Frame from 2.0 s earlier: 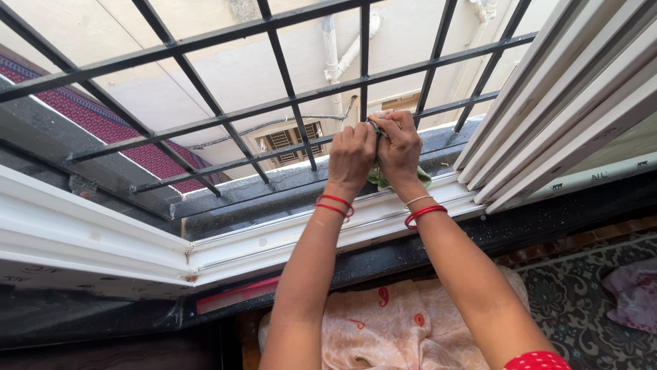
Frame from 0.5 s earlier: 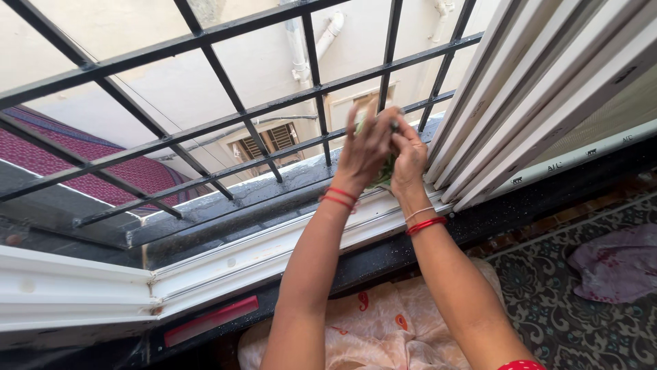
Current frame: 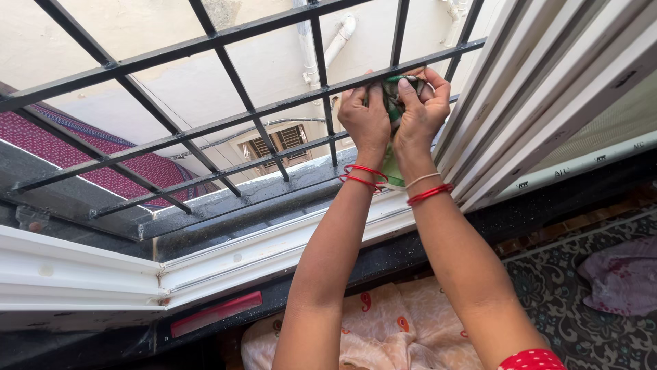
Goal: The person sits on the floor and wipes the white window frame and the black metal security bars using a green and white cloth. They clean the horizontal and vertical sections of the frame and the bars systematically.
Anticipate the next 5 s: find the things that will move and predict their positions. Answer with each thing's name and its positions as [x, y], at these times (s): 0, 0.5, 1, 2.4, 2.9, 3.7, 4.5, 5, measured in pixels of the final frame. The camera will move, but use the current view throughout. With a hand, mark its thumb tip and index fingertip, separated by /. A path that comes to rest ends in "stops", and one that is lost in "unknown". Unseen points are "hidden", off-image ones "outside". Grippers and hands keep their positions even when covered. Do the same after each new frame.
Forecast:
green and white cloth: [395, 118] [392, 148] [395, 151] [340, 166] [288, 170] [286, 189] [223, 202] [206, 194]
left hand: [376, 85]/[371, 74] [386, 113]/[387, 114] [382, 123]/[386, 126] [324, 135]/[321, 121] [253, 151]/[250, 144] [254, 149]/[256, 149] [197, 203]/[195, 195] [171, 157]/[168, 147]
right hand: [403, 83]/[422, 72] [397, 105]/[400, 95] [401, 112]/[395, 107] [339, 124]/[335, 118] [289, 139]/[286, 130] [262, 147]/[267, 138] [227, 189]/[222, 174] [184, 144]/[177, 131]

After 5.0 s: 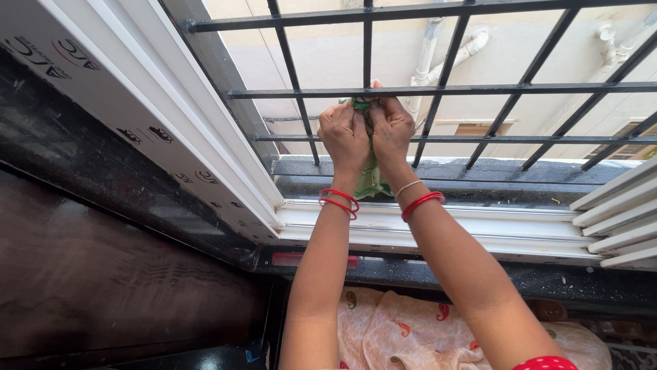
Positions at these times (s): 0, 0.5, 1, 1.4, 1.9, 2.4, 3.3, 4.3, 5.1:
green and white cloth: [369, 152] [368, 174] [357, 145] [313, 159] [315, 168] [322, 174] [304, 172] [294, 139] [343, 149]
left hand: [359, 111]/[358, 102] [355, 136]/[354, 130] [349, 152]/[352, 132] [282, 150]/[277, 141] [297, 119]/[296, 110] [302, 132]/[298, 134] [274, 131]/[266, 126] [252, 134]/[270, 106] [311, 117]/[335, 103]
right hand: [373, 104]/[371, 91] [368, 130]/[366, 122] [365, 150]/[360, 144] [318, 130]/[318, 119] [303, 110]/[299, 102] [306, 127]/[311, 132] [252, 117]/[253, 117] [262, 112]/[269, 104] [322, 112]/[331, 109]

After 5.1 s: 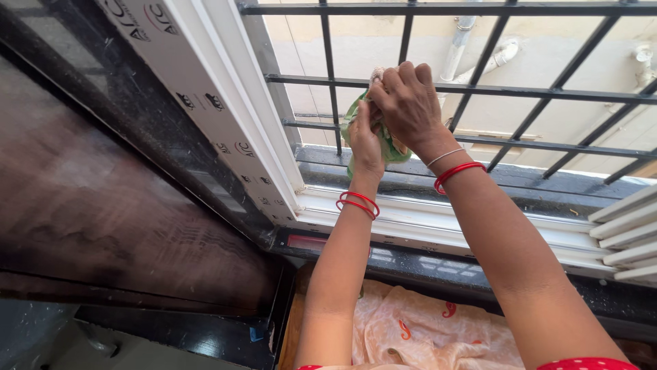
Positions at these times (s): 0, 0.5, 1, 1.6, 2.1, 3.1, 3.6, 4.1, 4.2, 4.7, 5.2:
green and white cloth: [384, 136] [457, 135] [414, 132] [533, 142] [487, 128] [619, 162] [600, 158] outside outside [629, 180] outside
left hand: [358, 102]/[381, 92] [443, 131]/[421, 109] [390, 111]/[388, 102] [517, 117]/[544, 93] [482, 102]/[491, 87] [623, 126]/[641, 113] [599, 123]/[622, 106] outside outside [654, 143]/outside outside
right hand: [371, 97]/[380, 94] [473, 95]/[474, 98] [419, 91]/[420, 85] [560, 108]/[566, 100] [498, 95]/[503, 88] [648, 110]/[656, 111] [634, 127]/[645, 108] outside outside outside outside

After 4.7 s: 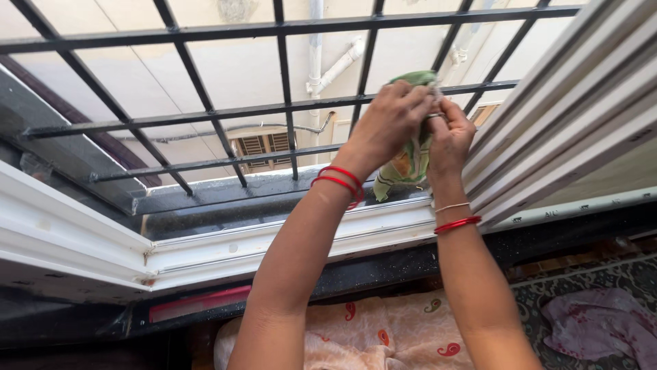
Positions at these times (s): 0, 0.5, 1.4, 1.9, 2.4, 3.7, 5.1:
green and white cloth: [411, 149] [423, 117] [415, 130] [359, 118] [347, 132] [281, 140] [264, 155]
left hand: [413, 114]/[426, 95] [430, 38]/[434, 19] [404, 101]/[412, 81] [325, 72]/[324, 69] [335, 84]/[332, 85] [241, 90]/[232, 83] [243, 131]/[241, 122]
right hand: [432, 111]/[430, 95] [455, 34]/[451, 11] [431, 85]/[432, 73] [384, 53]/[378, 45] [353, 68]/[348, 68] [294, 84]/[285, 62] [266, 116]/[261, 108]

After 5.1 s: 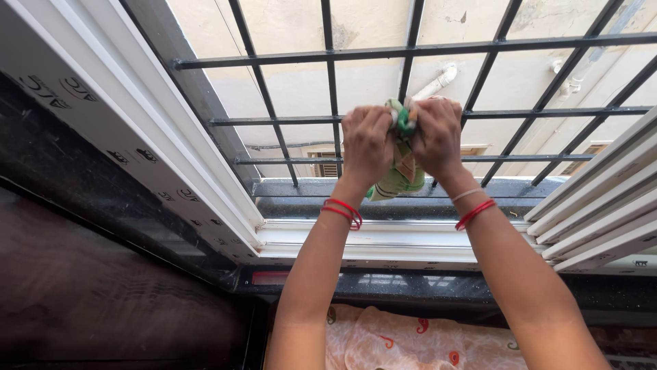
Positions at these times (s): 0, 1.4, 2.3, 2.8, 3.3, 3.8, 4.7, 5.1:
green and white cloth: [402, 154] [344, 141] [343, 150] [281, 139] [284, 151] [279, 150] [286, 155] [269, 176]
left hand: [390, 132]/[391, 124] [322, 102]/[321, 102] [319, 115]/[317, 107] [241, 83]/[234, 73] [252, 115]/[254, 116] [247, 93]/[237, 75] [259, 126]/[252, 115] [219, 146]/[229, 131]
right hand: [411, 122]/[409, 114] [334, 97]/[335, 99] [335, 105]/[349, 112] [268, 72]/[268, 70] [260, 106]/[269, 106] [256, 83]/[260, 87] [262, 115]/[270, 112] [211, 127]/[203, 117]

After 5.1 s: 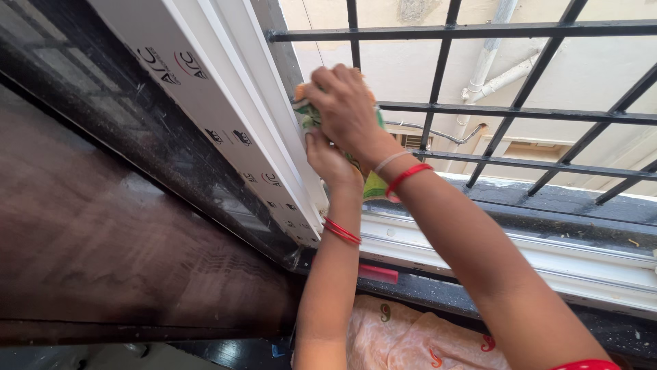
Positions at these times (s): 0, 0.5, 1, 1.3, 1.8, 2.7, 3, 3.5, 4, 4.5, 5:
green and white cloth: [361, 164] [391, 172] [367, 167] [372, 169] [433, 173] [421, 164] [419, 165] [438, 169] [495, 177] [471, 182] [550, 185]
left hand: [315, 126]/[325, 111] [336, 121]/[365, 104] [299, 117]/[328, 98] [311, 116]/[343, 101] [418, 123]/[422, 124] [409, 110]/[408, 100] [398, 109]/[397, 101] [429, 114]/[427, 107] [485, 121]/[487, 114] [447, 115]/[442, 114] [559, 135]/[558, 136]
right hand: [314, 105]/[307, 94] [353, 119]/[360, 104] [321, 109]/[318, 90] [328, 113]/[337, 105] [420, 116]/[420, 98] [422, 104]/[427, 102] [408, 100]/[417, 104] [444, 115]/[449, 110] [500, 113]/[511, 115] [456, 111]/[465, 109] [578, 127]/[588, 125]

